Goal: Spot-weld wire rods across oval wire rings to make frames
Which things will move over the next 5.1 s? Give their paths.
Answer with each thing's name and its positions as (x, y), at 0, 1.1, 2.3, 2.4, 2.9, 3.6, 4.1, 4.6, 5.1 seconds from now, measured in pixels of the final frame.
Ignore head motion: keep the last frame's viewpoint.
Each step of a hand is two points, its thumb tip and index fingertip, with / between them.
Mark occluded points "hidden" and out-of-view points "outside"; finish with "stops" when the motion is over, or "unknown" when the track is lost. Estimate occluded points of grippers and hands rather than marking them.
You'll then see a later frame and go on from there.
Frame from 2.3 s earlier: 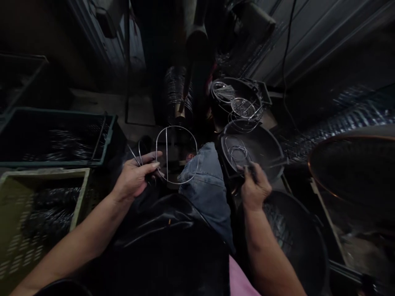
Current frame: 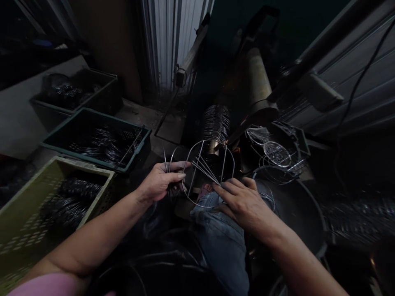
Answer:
oval wire ring: (209, 173) (208, 171) (213, 186) (214, 181) (217, 174) (230, 179) (228, 174) hidden hidden
oval wire ring: (175, 166) (170, 169) (173, 169) (174, 165) (177, 160) (205, 155) (187, 171) (194, 195) (212, 228)
oval wire ring: (166, 165) (165, 167) (169, 169) (169, 164) (172, 158) hidden hidden (173, 185) (177, 188)
bunch of straight wire rods: (207, 170) (209, 171) (232, 158) (235, 156) (235, 153) (253, 162) (253, 160) (209, 181) (255, 213)
left hand: (186, 175)/(190, 164) (183, 170)/(187, 162) (191, 177)/(192, 167) (192, 172)/(193, 163) (195, 162)/(197, 155) (224, 163)/(223, 155) (198, 160)/(200, 154) (189, 197)/(196, 192) (193, 229)/(202, 211)
right hand: (218, 202)/(211, 187) (221, 203)/(215, 191) (225, 169)/(228, 172) (226, 164)/(229, 166) (229, 156)/(232, 159) (252, 170)/(255, 171) (250, 165)/(252, 167) (210, 201)/(210, 195) (252, 230)/(251, 216)

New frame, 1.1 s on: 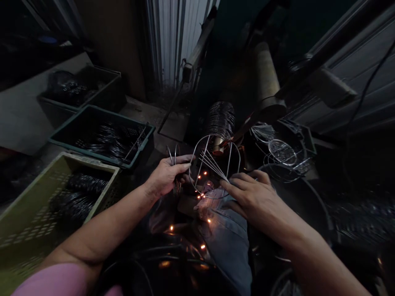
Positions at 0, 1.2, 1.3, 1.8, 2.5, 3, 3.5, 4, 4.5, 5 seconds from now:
oval wire ring: (214, 166) (219, 182) (220, 176) (223, 170) (236, 175) (234, 170) hidden hidden hidden hidden
oval wire ring: (176, 164) (179, 164) (180, 160) (183, 155) (211, 151) (193, 167) (199, 191) (217, 223) (224, 191) (216, 189)
oval wire ring: (171, 162) (175, 164) (176, 159) (178, 153) hidden hidden (179, 180) (183, 183) (186, 185) (180, 183)
bunch of straight wire rods: (215, 166) (239, 154) (241, 151) (242, 149) (260, 158) (261, 156) (214, 176) (260, 209) (235, 200) (210, 182)
left hand: (189, 165)/(193, 157) (197, 172)/(198, 163) (198, 167)/(199, 159) (201, 157)/(203, 150) (231, 159)/(229, 150) (204, 156)/(205, 150) (195, 192)/(201, 187) (198, 223)/(206, 206) (203, 195)/(203, 177) (199, 193)/(200, 175)
right hand: (227, 198)/(221, 186) (232, 165)/(234, 168) (233, 160)/(235, 162) (236, 151)/(238, 155) (259, 165)/(261, 168) (257, 161)/(258, 163) (216, 196)/(215, 191) (256, 225)/(255, 212) (232, 239)/(224, 219) (202, 228)/(202, 202)

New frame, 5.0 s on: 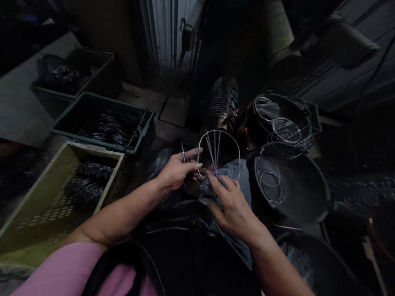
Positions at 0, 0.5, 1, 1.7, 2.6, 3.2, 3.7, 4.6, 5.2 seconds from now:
oval wire ring: (219, 160) (231, 162) (240, 154) (244, 143) (217, 154) (216, 149) (219, 141) (219, 140) (216, 158)
oval wire ring: (184, 158) (189, 154) (198, 145) (201, 138) (176, 145) (174, 139) (178, 136) (171, 170) (176, 146)
bunch of straight wire rods: (213, 154) (205, 153) (214, 146) (217, 138) (216, 150) (211, 147) (216, 139) (180, 132) (238, 131)
left hand: (203, 165)/(203, 150) (211, 166)/(212, 153) (221, 158)/(221, 147) (224, 147)/(224, 136) (197, 154)/(199, 142) (194, 149)/(196, 139) (197, 141)/(200, 131) (167, 146)/(186, 151) (196, 154)/(198, 147)
right hand: (207, 195)/(206, 172) (206, 183)/(206, 169) (221, 178)/(216, 164) (226, 167)/(218, 155) (227, 182)/(220, 169) (225, 175)/(218, 165) (228, 167)/(222, 156) (199, 145)/(198, 147) (229, 145)/(230, 150)

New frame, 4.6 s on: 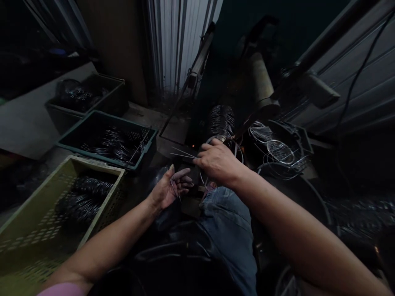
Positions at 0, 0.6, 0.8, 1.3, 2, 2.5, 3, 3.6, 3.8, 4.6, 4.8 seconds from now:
oval wire ring: (221, 163) (218, 179) (220, 173) (224, 165) (240, 169) (226, 160) hidden hidden hidden hidden hidden
oval wire ring: (175, 189) (180, 166) (182, 160) (187, 153) (207, 147) (190, 157) (217, 220) (209, 217) (213, 216) (225, 183) (231, 183)
bunch of straight wire rods: (185, 154) (238, 155) (241, 150) (242, 146) (261, 153) (250, 150) (279, 203) (252, 208) (244, 202) (209, 175) (214, 171)
left hand: (173, 166)/(190, 171) (200, 175)/(201, 168) (202, 168)/(202, 162) (206, 159)/(207, 153) (223, 157)/(227, 152) (197, 162)/(195, 152) (207, 221)/(215, 215) (188, 225)/(194, 201) (191, 224)/(197, 207) (207, 191)/(209, 179) (211, 190)/(214, 178)
right hand: (202, 166)/(202, 168) (230, 167)/(231, 172) (232, 160)/(234, 163) (236, 151)/(239, 153) (262, 162)/(262, 164) (247, 154)/(248, 157) (264, 218)/(268, 204) (246, 238)/(244, 221) (268, 254)/(259, 235) (210, 210)/(207, 192) (214, 207)/(210, 187)

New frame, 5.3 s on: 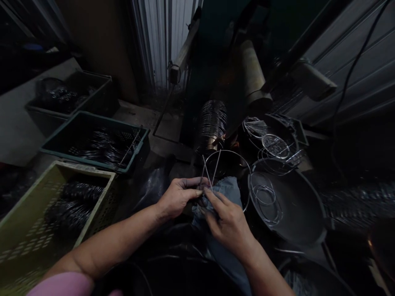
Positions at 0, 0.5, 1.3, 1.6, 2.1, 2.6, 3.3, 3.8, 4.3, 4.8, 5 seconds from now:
oval wire ring: (226, 183) (229, 172) (232, 173) (210, 179) (206, 177) (207, 167) (208, 164) (200, 185) (212, 173) (215, 168) (212, 166)
bunch of straight wire rods: (207, 172) (209, 164) (220, 164) hidden hidden hidden hidden hidden hidden hidden hidden
left hand: (203, 193)/(207, 181) (207, 184)/(210, 172) (208, 181)/(211, 169) (188, 186)/(191, 174) (183, 183)/(186, 172) (185, 174)/(188, 164) (174, 160)/(185, 162) (178, 181)/(182, 173) (192, 169)/(194, 162) (194, 161)/(196, 155) (193, 161)/(195, 154)
right hand: (209, 209)/(203, 189) (214, 199)/(206, 179) (219, 207)/(213, 181) (221, 210)/(212, 187) (212, 205)/(208, 182) (215, 195)/(212, 175) (202, 176)/(194, 168) (217, 169)/(215, 174) (223, 158)/(225, 166) (222, 150)/(225, 156) (222, 151)/(225, 155)

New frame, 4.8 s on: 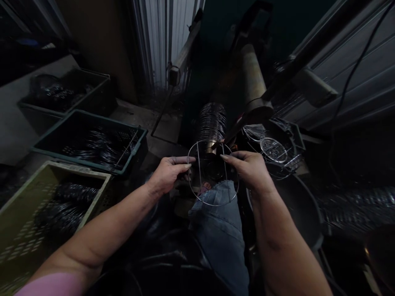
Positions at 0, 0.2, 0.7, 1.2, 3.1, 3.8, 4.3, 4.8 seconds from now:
bunch of oval wire rings: (266, 208) (266, 208) (266, 208) (266, 208) (266, 208) (302, 216) (282, 210) (282, 212)
left hand: (192, 165)/(194, 158) (192, 165)/(194, 158) (191, 167)/(194, 161) (196, 162)/(198, 155) (183, 173)/(178, 161) (196, 209)/(192, 202) (199, 213)/(193, 205) (192, 212)/(188, 203)

